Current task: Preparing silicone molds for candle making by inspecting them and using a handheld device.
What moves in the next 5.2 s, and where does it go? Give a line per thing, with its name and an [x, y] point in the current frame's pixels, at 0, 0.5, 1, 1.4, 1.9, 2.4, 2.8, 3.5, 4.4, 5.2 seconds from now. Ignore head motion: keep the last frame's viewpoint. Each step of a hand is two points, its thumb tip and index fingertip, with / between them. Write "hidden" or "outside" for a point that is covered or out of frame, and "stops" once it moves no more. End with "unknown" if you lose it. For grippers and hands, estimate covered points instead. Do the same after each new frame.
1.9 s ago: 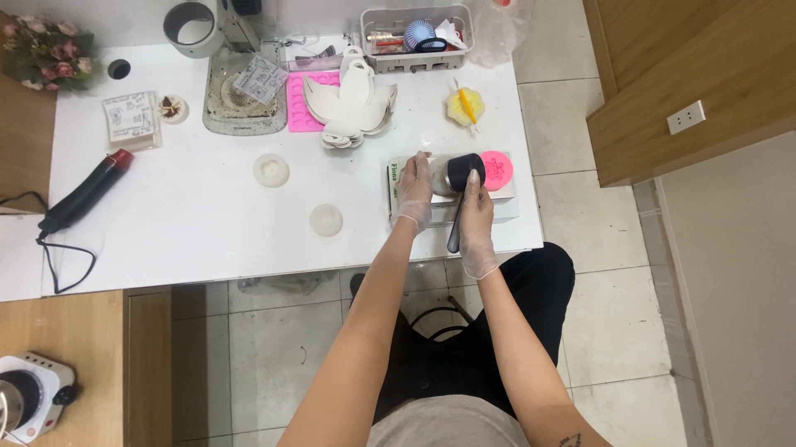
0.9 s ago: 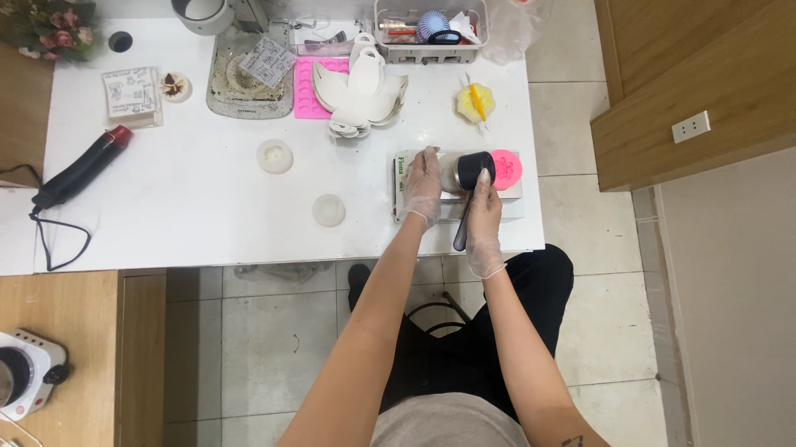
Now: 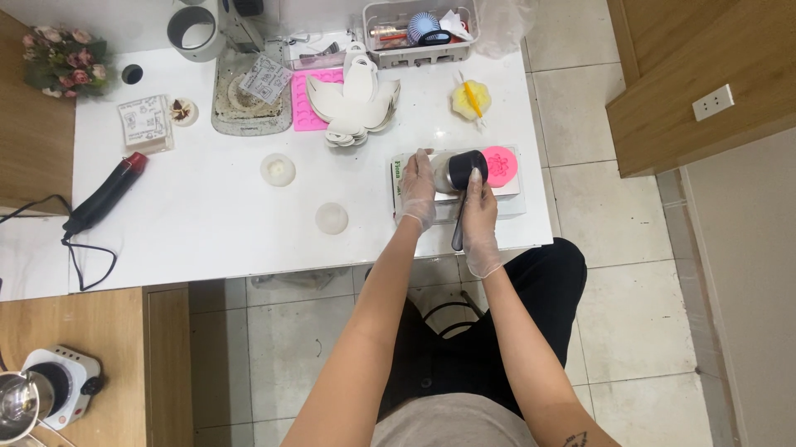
black handheld fan: [466, 175] [465, 176] [465, 174] [466, 174] [467, 174] [468, 175] [467, 175] [468, 174] [469, 174] [478, 164]
left hand: [420, 151]/[431, 153] [420, 152]/[431, 153] [419, 152]/[429, 153] [420, 152]/[431, 152] [420, 152]/[431, 152] [420, 152]/[429, 152] [423, 152]/[430, 153] [423, 152]/[431, 152] [436, 150]/[430, 154] [442, 152]/[433, 153]
right hand: [476, 172]/[464, 179] [477, 174]/[462, 183] [476, 173]/[462, 183] [477, 172]/[466, 179] [478, 173]/[465, 178] [478, 173]/[464, 178] [478, 171]/[470, 176] [479, 169]/[468, 180] [483, 167]/[465, 182] [488, 142]/[480, 176]

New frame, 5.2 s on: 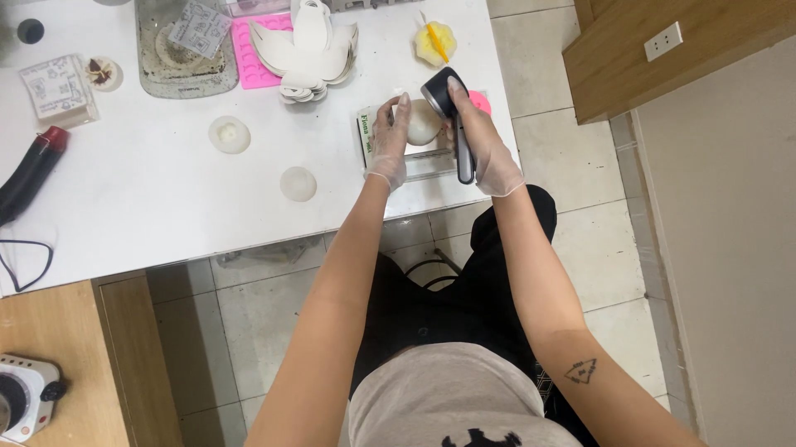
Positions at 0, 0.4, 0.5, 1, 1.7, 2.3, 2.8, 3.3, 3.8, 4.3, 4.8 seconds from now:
black handheld fan: [448, 104] [435, 99] [436, 97] [463, 146] [502, 150] [483, 138] [463, 114] [448, 111] [446, 108] [443, 111] [441, 113]
left hand: [407, 96]/[396, 99] [404, 98]/[398, 99] [404, 98]/[400, 100] [400, 96]/[400, 98] [427, 134]/[420, 75] [448, 123]/[393, 81] [418, 83]/[397, 93] [406, 83]/[400, 88] [406, 80]/[414, 89] stops
right hand: [457, 78]/[450, 119] [429, 73]/[445, 115] [427, 74]/[447, 116] [475, 124]/[461, 156] [530, 130]/[503, 173] [504, 121]/[481, 162] [486, 98]/[459, 134] [465, 98]/[441, 125] [460, 98]/[443, 128] [454, 103]/[435, 119] [452, 104]/[435, 121]

